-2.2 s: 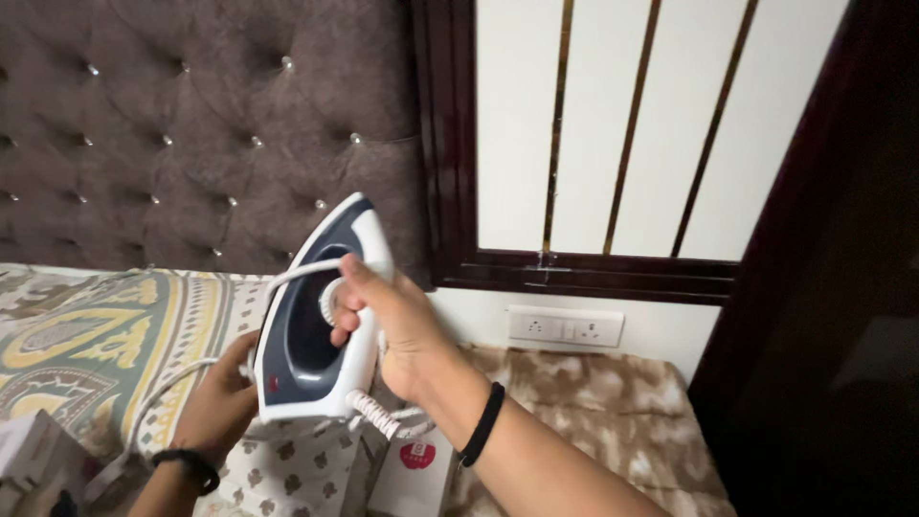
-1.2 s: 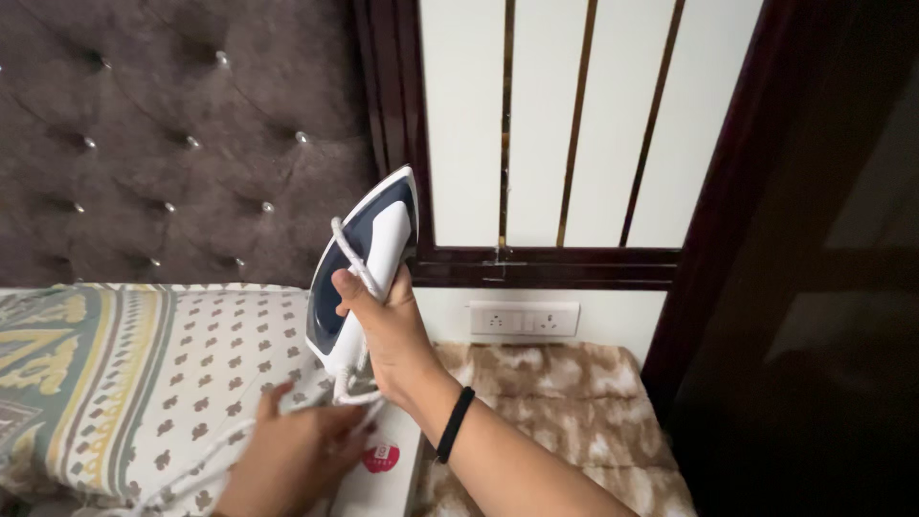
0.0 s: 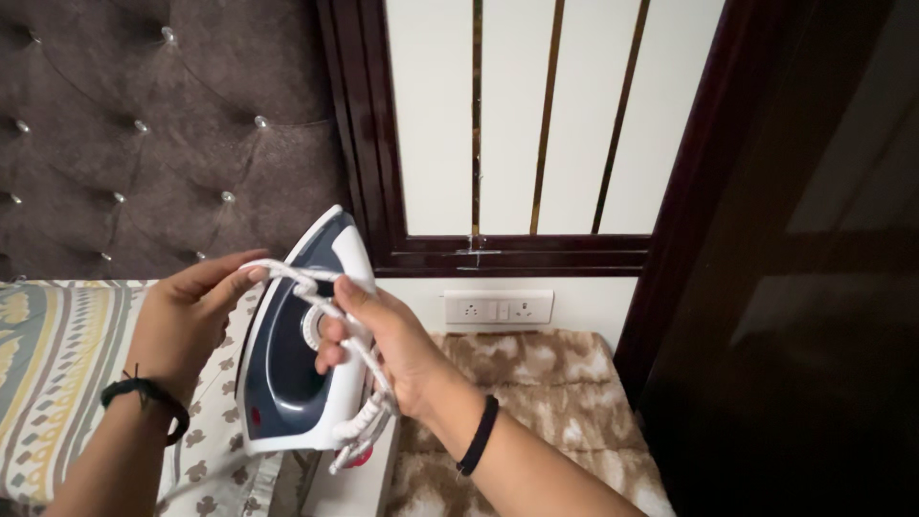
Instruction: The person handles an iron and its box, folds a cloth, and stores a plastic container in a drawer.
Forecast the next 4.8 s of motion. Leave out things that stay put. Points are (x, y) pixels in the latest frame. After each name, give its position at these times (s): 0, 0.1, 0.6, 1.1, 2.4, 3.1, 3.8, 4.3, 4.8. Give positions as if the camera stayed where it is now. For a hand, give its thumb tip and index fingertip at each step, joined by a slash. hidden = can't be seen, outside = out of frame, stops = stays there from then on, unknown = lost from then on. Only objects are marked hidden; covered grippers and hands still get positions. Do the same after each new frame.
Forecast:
white and navy clothes iron: (306, 337) (311, 335) (322, 292) (381, 264) (153, 393) (105, 448) (79, 488) outside outside
left hand: (256, 279)/(263, 267) (253, 293)/(263, 280) (377, 410)/(372, 393) (330, 430)/(345, 411) outside outside outside outside outside
right hand: (347, 275)/(331, 301) (367, 262)/(351, 287) (390, 227)/(376, 268) (319, 284)/(349, 265) (61, 430)/(109, 385) (12, 499)/(63, 440) outside/(26, 474) outside outside

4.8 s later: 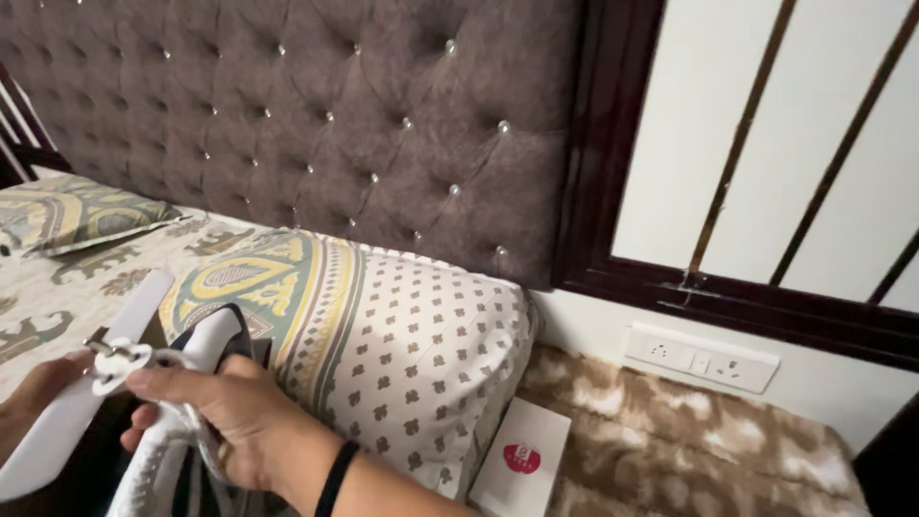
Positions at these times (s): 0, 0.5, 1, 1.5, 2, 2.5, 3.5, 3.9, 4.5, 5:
white and navy clothes iron: (187, 409) (161, 450) (213, 464) (198, 473) (197, 433) (176, 510) (171, 498) (187, 495) hidden hidden
cardboard iron box: (122, 416) (96, 433) (156, 430) (161, 467) (153, 466) (172, 483) (156, 473) (171, 467) (189, 445) (195, 453)
left hand: (125, 341)/(158, 382) (101, 350)/(131, 389) (118, 341)/(148, 378) (121, 361)/(138, 406) (130, 358)/(158, 405) (189, 374)/(180, 381) (137, 370)/(173, 404) (178, 378)/(177, 400) (209, 397)/(186, 389) (199, 476)/(238, 455)
right hand: (143, 384)/(136, 396) (153, 368)/(154, 376) (188, 407)/(179, 413) (152, 430)/(176, 447) (127, 495)/(128, 448) (197, 452)/(205, 433) (190, 387)/(216, 341) (228, 392)/(229, 367) (266, 380)/(284, 350) (257, 414)/(255, 402)

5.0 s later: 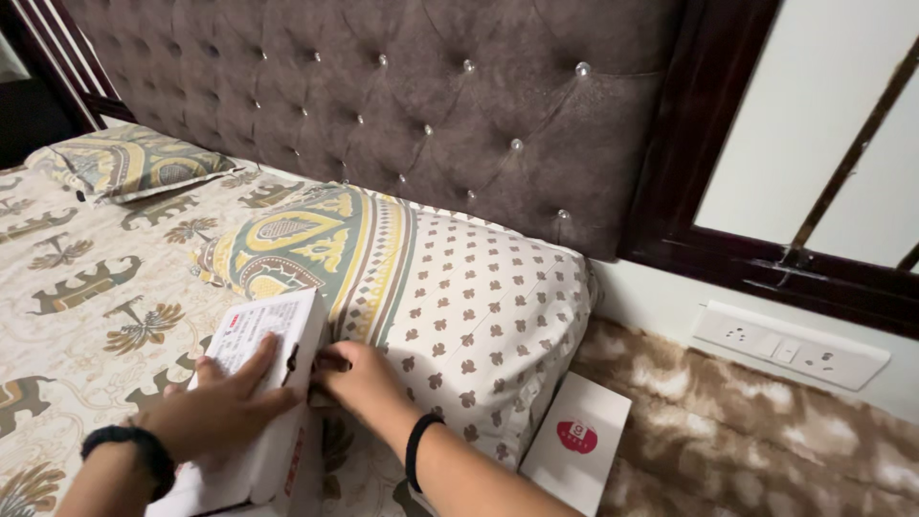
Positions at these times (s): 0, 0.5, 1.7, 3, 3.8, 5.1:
cardboard iron box: (256, 405) (262, 410) (258, 413) (269, 373) (550, 350) (587, 358)
small white box with red logo: (576, 439) (576, 439) (576, 439) (576, 439) (576, 439) (741, 453)
left hand: (260, 428)/(296, 410) (291, 433)/(307, 416) (342, 397)/(292, 347) (312, 372)/(250, 330) (611, 346)/(560, 279) (652, 360)/(622, 312)
right hand: (314, 371)/(311, 358) (328, 361)/(319, 361) (319, 360)/(321, 368) (429, 369)/(418, 359) (616, 391)/(615, 370) (751, 474)/(777, 482)

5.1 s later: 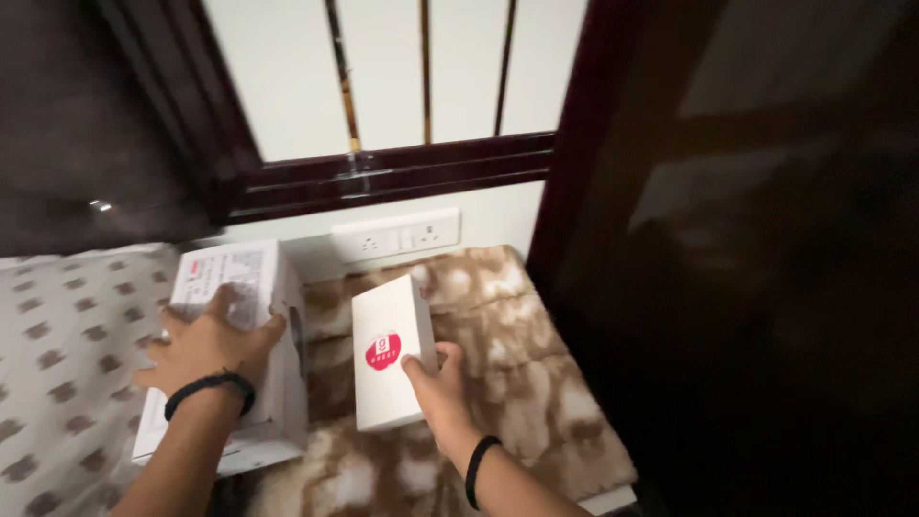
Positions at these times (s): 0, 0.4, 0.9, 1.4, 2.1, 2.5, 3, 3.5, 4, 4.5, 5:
cardboard iron box: (230, 356) (254, 344) (263, 382) (257, 340) stops
small white box with red logo: (391, 352) (383, 347) (263, 312) (229, 318) (227, 289) (229, 280) (221, 285) stops
left hand: (281, 324)/(231, 291) (302, 308)/(253, 289) (207, 369)/(189, 345) (278, 402)/(205, 332) (280, 384)/(198, 304) (279, 388)/(202, 304) (309, 363)/(208, 299) (427, 461)/(398, 418) outside/(407, 470) outside/(403, 480) outside/(402, 476)
right hand: (406, 362)/(429, 350) (412, 350)/(427, 341) (308, 302)/(306, 312) (243, 331)/(295, 303) (236, 318)/(280, 292) (242, 322)/(290, 295) (397, 400)/(401, 364) (432, 450)/(430, 407) outside/(459, 485) outside/(479, 497) outside/(490, 512)

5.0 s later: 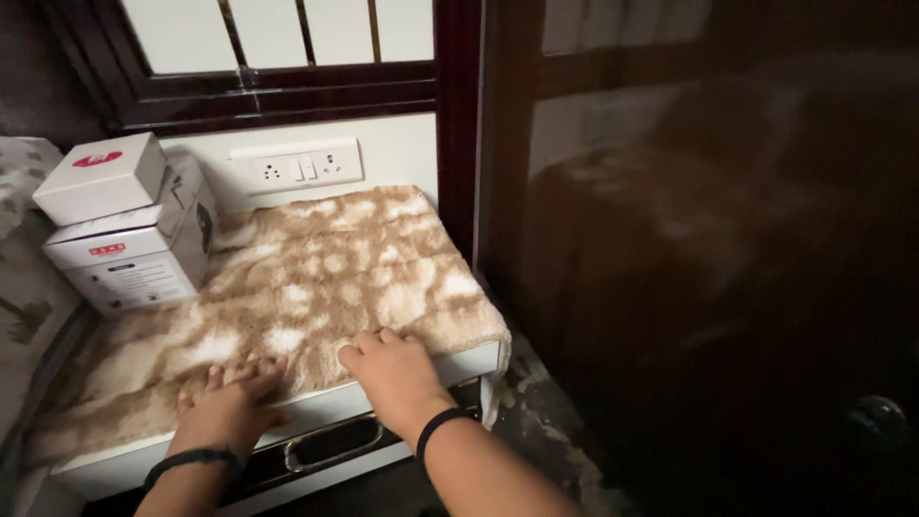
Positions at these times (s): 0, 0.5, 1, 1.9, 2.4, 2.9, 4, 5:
dark checked cloth: outside outside outside outside outside outside (393, 457) hidden
left hand: (288, 421)/(284, 367) (292, 422)/(269, 359) (276, 462)/(266, 388) outside outside outside (289, 437)/(278, 351) outside
right hand: (376, 380)/(354, 364) (370, 396)/(349, 363) (357, 413)/(347, 361) outside outside (335, 505)/(324, 500) (398, 418)/(366, 435) unknown

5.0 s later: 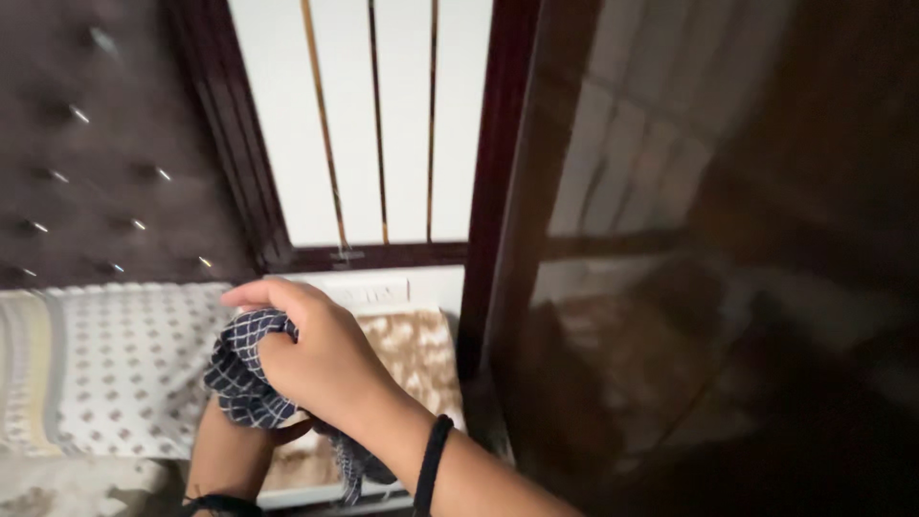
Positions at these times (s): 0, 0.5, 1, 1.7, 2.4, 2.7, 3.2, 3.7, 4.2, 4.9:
left hand: (292, 375)/(267, 340) outside unknown
right hand: (277, 339)/(233, 303) outside unknown

